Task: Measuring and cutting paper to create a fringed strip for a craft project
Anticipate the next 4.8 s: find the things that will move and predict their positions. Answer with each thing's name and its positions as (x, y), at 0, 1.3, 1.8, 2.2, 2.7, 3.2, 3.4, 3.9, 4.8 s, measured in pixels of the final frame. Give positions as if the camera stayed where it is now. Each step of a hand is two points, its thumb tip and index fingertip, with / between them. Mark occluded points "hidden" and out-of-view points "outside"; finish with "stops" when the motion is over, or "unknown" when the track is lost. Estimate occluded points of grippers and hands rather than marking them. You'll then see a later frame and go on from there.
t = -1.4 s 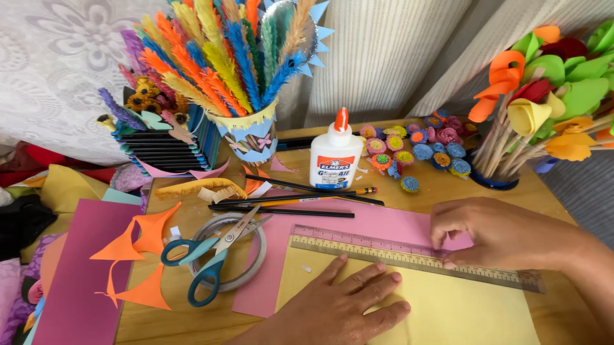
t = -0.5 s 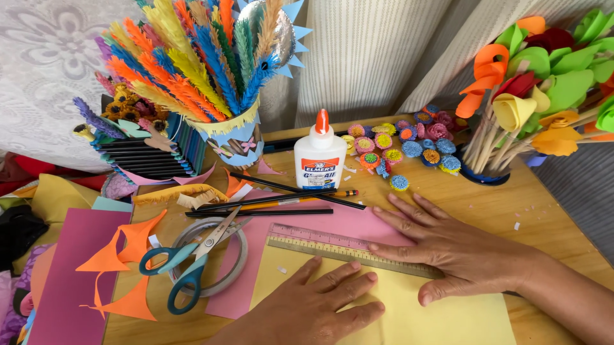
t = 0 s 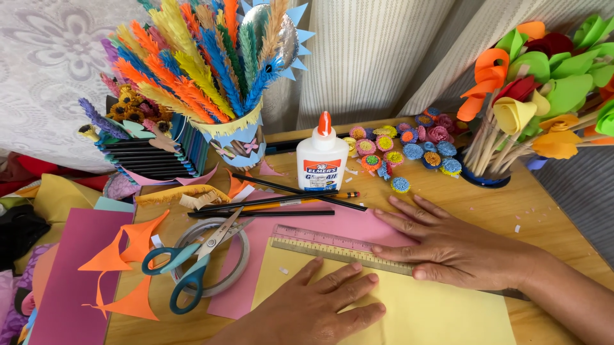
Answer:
left hand: (351, 335)/(376, 309) (310, 295)/(301, 247) (311, 295)/(295, 243) (312, 296)/(296, 246) (312, 296)/(295, 244) (312, 295)/(292, 256) (310, 294)/(291, 260) (309, 295)/(289, 262) (298, 301)/(288, 252)
right hand: (416, 275)/(371, 252) (417, 255)/(388, 251) (419, 255)/(389, 249) (420, 256)/(392, 250) stops

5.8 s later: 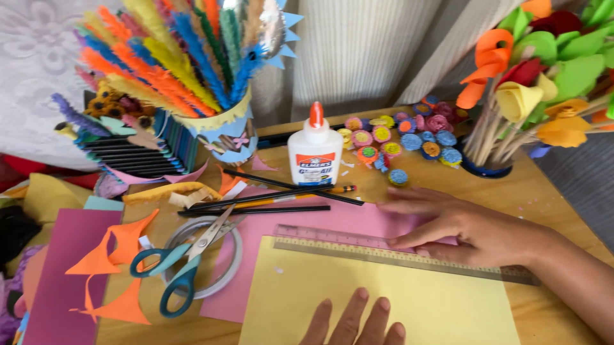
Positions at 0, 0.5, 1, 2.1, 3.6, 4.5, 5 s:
clear plastic ruler: (403, 254) (393, 252) (382, 253) stops
left hand: (402, 342)/(398, 321) (400, 324)/(393, 313) (401, 324)/(395, 313) (404, 328)/(396, 314) (404, 329)/(396, 315) (397, 322)/(390, 311) (357, 296)/(355, 279)
right hand: (421, 249)/(389, 253) (413, 254)/(379, 246) (408, 252)/(372, 248) stops

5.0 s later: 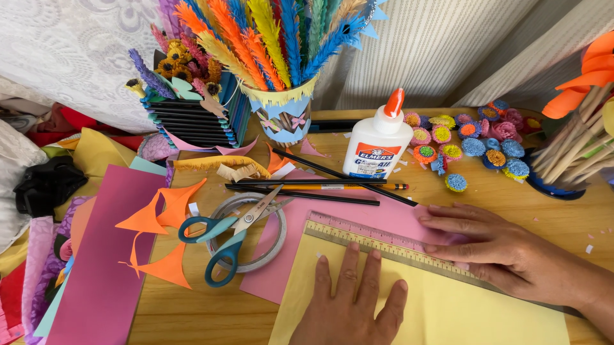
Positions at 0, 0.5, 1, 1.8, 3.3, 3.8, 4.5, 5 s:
left hand: (396, 299)/(400, 282) (393, 300)/(400, 282) (389, 299)/(400, 282) (393, 300)/(402, 278) (391, 300)/(401, 281) (393, 298)/(402, 280) (387, 300)/(399, 281) (396, 326)/(404, 279)
right hand: (463, 262)/(421, 249) (464, 260)/(422, 250) (465, 260)/(422, 248) (463, 254)/(430, 256) (468, 254)/(430, 259) (466, 255)/(430, 259) (468, 260)/(425, 251) (467, 257)/(431, 258)

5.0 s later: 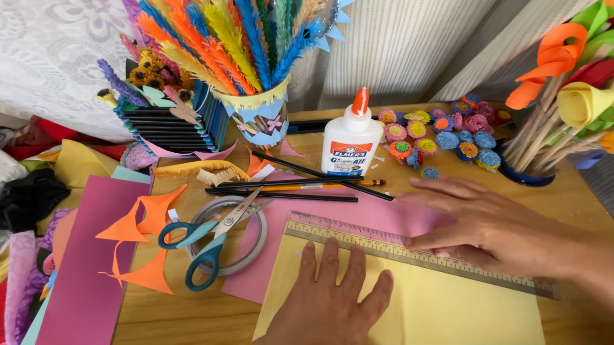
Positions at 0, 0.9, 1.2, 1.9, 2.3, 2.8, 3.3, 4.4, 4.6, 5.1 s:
yellow pencil: (304, 186) (304, 186) (304, 186) (329, 185) (335, 185) (348, 188) (489, 285) (501, 282) (496, 279) (404, 249)
left hand: (380, 319)/(386, 272) (379, 316)/(362, 254) (188, 178)/(177, 193) (293, 190)/(303, 201) (303, 183)/(311, 188) (355, 224)/(358, 213) (512, 299)/(519, 298) (516, 290)/(519, 294) (507, 288)/(512, 294) (422, 265)/(428, 271)
right hand: (445, 247)/(412, 250) (442, 247)/(390, 244) (440, 245)/(390, 243) (441, 249)/(391, 245) (436, 250)/(391, 244) (433, 251)/(390, 244) (428, 250)/(391, 244) (437, 243)/(393, 245) (435, 247)/(390, 245) (438, 251)/(416, 251)

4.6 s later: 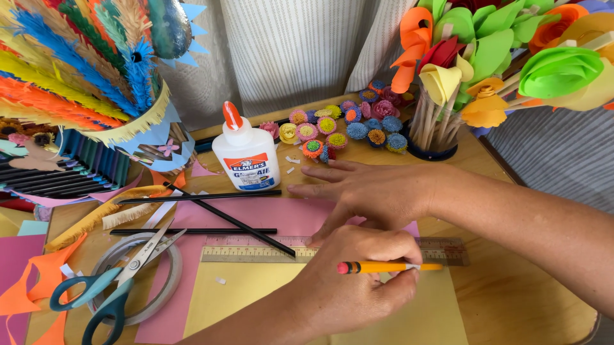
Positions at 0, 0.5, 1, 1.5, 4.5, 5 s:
clear plastic ruler: (332, 250) (333, 254) (318, 261) (299, 268) hidden (192, 325)
yellow paper sheet: (324, 305) (324, 305) (324, 305) (324, 305) (373, 191) hidden
yellow pencil: (390, 267) (282, 265) (155, 263) (61, 260) outside outside
teal-handled scissors: (117, 280) (117, 280) (117, 280) (117, 280) (117, 280) (113, 294)
left hand: (405, 273)/(407, 279) (323, 269)/(327, 275) (229, 258)/(230, 266) (148, 257)/(153, 259) (262, 222)/(276, 224) (127, 285)/(129, 278)
right hand: (353, 241)/(311, 248) (360, 243)/(340, 248) (359, 237)/(307, 247) (350, 249)/(327, 247) (437, 236)/(426, 209) unknown

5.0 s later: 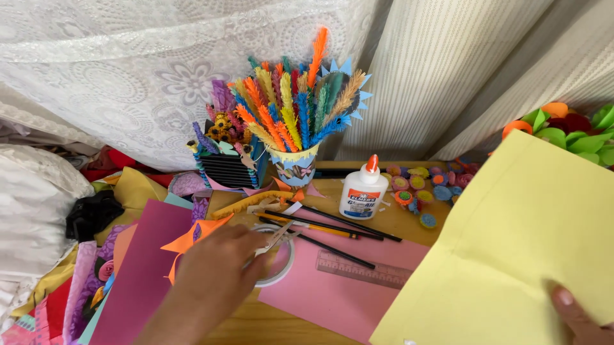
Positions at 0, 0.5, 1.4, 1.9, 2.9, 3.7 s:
yellow paper sheet: hidden hidden (551, 258) (540, 269) (543, 278) (547, 280)
teal-handled scissors: (255, 257) (259, 255) (352, 254) (330, 248) (360, 257) (362, 260)
left hand: (271, 253)/(268, 249) (249, 279)/(251, 242) (333, 290)/(332, 260) (312, 276)/(315, 257) (338, 277)/(351, 254) (333, 281)/(346, 258)

